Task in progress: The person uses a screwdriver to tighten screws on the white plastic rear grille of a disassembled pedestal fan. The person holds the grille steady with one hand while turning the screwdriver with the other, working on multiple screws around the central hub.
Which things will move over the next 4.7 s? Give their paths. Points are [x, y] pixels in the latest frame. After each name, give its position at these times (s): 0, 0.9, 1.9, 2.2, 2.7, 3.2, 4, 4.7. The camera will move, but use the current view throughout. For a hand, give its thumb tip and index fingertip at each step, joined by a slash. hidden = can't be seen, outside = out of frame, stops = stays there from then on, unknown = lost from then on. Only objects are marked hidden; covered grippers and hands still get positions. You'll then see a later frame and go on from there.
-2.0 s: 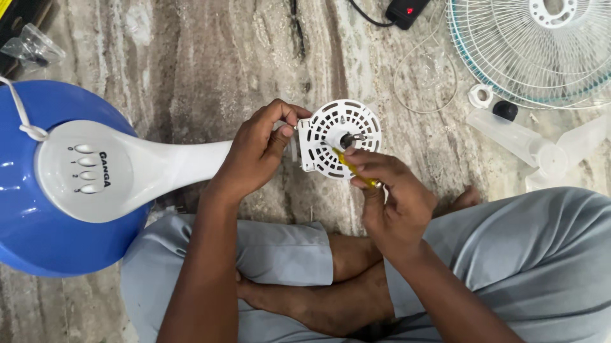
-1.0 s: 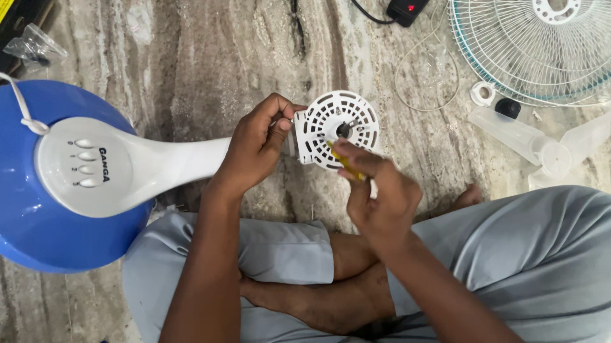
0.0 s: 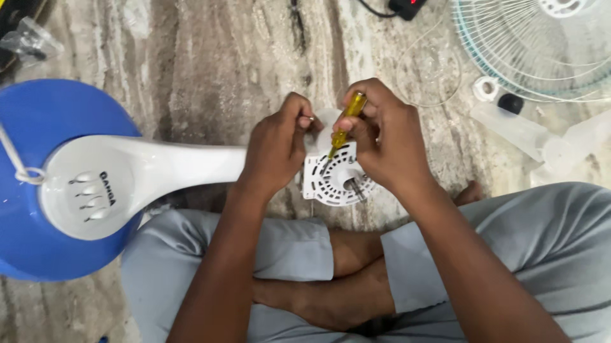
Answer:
yellow-handled screwdriver: [345, 126] [365, 134] [358, 111] [352, 139] [345, 171] [349, 157] [348, 176] [351, 155]
round white slotted plastic grille: [340, 173] [341, 147] [340, 140] [338, 140] [343, 139] [341, 145] [343, 141] [339, 139]
white fan body with blue base: [107, 185] [106, 150] [108, 171] [105, 172] [109, 172] [106, 175] [105, 173] [104, 169]
small metal screw: [311, 118] [298, 85] [293, 89] [290, 89] [295, 90] stops
left hand: [302, 122]/[307, 113] [290, 96]/[294, 84] [290, 92]/[292, 87] [287, 96]/[289, 89] [292, 87]/[293, 88] stops
right hand: [348, 122]/[348, 106] [369, 130]/[374, 119] [362, 93]/[367, 94] [360, 133]/[357, 126] [338, 179]/[353, 180] [353, 151]/[346, 152] [350, 177]/[359, 186] [349, 146]/[339, 145]

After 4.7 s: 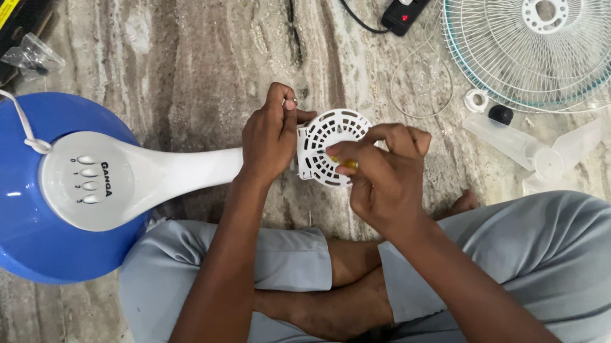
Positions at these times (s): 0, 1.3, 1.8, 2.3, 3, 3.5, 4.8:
yellow-handled screwdriver: [347, 164] [362, 190] [354, 181] [347, 165] [343, 135] [403, 170] [392, 148]
left hand: [292, 99]/[293, 100] [294, 98]/[295, 102] [288, 99]/[290, 99] [285, 101]/[289, 97] [282, 105]/[287, 96] [282, 106]/[286, 95] [317, 142]/[313, 138]
right hand: [345, 156]/[336, 154] [369, 188]/[371, 195] [360, 178]/[363, 184] [360, 159]/[346, 155] [346, 135]/[340, 135] [406, 170]/[417, 164] [364, 137]/[375, 134]

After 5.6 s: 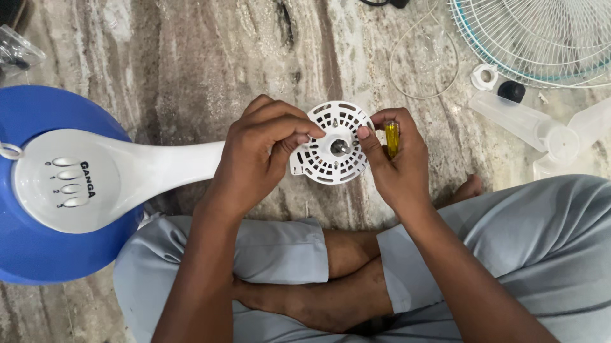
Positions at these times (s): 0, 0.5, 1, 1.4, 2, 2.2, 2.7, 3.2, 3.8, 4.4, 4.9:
yellow-handled screwdriver: [391, 139] [393, 138] [393, 137] [393, 137] [393, 138] [392, 138] [368, 130] [352, 139] [389, 122] [396, 122] [394, 122]
small metal screw: [310, 138] [319, 152] [322, 146] [319, 146] hidden hidden hidden hidden hidden hidden hidden
left hand: [310, 138]/[320, 130] [321, 160]/[323, 146] [318, 155]/[319, 141] [319, 152]/[311, 144] [315, 152]/[310, 148] [315, 150]/[313, 145] [311, 155]/[310, 150] [312, 157]/[310, 151] [312, 157]/[307, 152] [311, 159]/[310, 151] [310, 164]/[311, 151]
right hand: [359, 129]/[373, 122] [362, 127]/[375, 123] [362, 127]/[374, 123] [361, 127]/[373, 122] [361, 126]/[371, 120] [361, 125]/[371, 120] [333, 130]/[340, 113] [347, 136]/[338, 127] [374, 108]/[372, 100] stops

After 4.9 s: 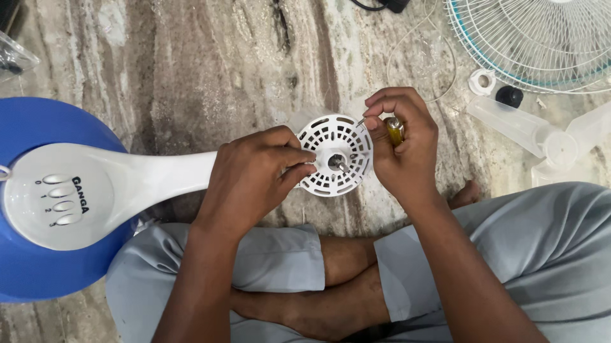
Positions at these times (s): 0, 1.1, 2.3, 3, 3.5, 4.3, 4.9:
yellow-handled screwdriver: [393, 131] [390, 130] [380, 118] [405, 109] [373, 125] stops
round white slotted plastic grille: [332, 155] [333, 155] [332, 144] stops
left hand: [309, 174]/[310, 160] [312, 168]/[303, 165] [317, 153]/[307, 148] [302, 142]/[298, 142] [308, 148]/[300, 144] [305, 159]/[304, 146] [303, 154]/[303, 144]
right hand: [368, 117]/[371, 113] [366, 118]/[369, 115] [375, 127]/[375, 126] [391, 108]/[413, 86] [368, 128]/[377, 96] [371, 117]/[381, 109] [377, 117]/[385, 108]

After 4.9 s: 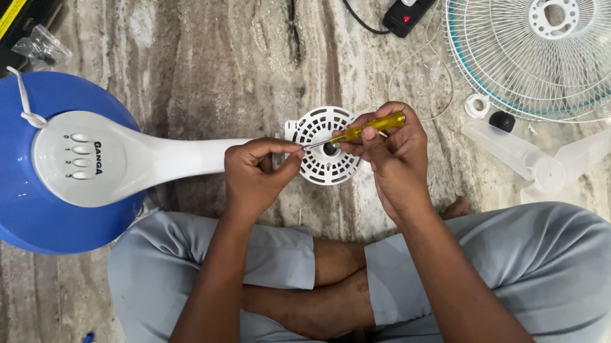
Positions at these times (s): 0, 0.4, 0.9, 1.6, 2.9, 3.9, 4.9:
small metal screw: [302, 150] [301, 149] [301, 148] [301, 141] [309, 146] [314, 142] [312, 152]
left hand: [298, 156]/[298, 146] [298, 155]/[297, 145] [299, 154]/[299, 145] [297, 149]/[299, 131] [304, 153]/[303, 141] [315, 145]/[306, 136] [317, 160]/[306, 144]
right hand: [365, 125]/[373, 118] [364, 125]/[374, 117] [363, 126]/[373, 115] [359, 128]/[389, 95] [358, 132]/[369, 112] [350, 134]/[362, 120] [356, 134]/[367, 114]

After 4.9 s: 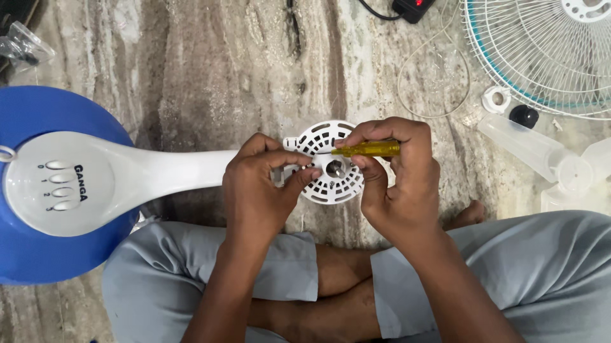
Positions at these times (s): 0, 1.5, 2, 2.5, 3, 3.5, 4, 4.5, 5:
yellow-handled screwdriver: [363, 150] [344, 168] [343, 167] [330, 175] [329, 175] [336, 169] [340, 169] [344, 168] [349, 162]
left hand: [318, 174]/[307, 158] [314, 172]/[304, 156] [316, 174]/[306, 157] [312, 173]/[305, 157] [316, 175]/[304, 158] [306, 172]/[305, 158] [307, 168]/[306, 158] [292, 157]/[292, 144] [294, 165]/[297, 157]
right hand: [362, 150]/[375, 132] [339, 166]/[350, 149] [346, 167]/[349, 149] [328, 194]/[322, 168] [341, 176]/[324, 135] [335, 167]/[335, 150] [333, 168]/[338, 152] [341, 166]/[344, 151] [346, 159]/[350, 146]

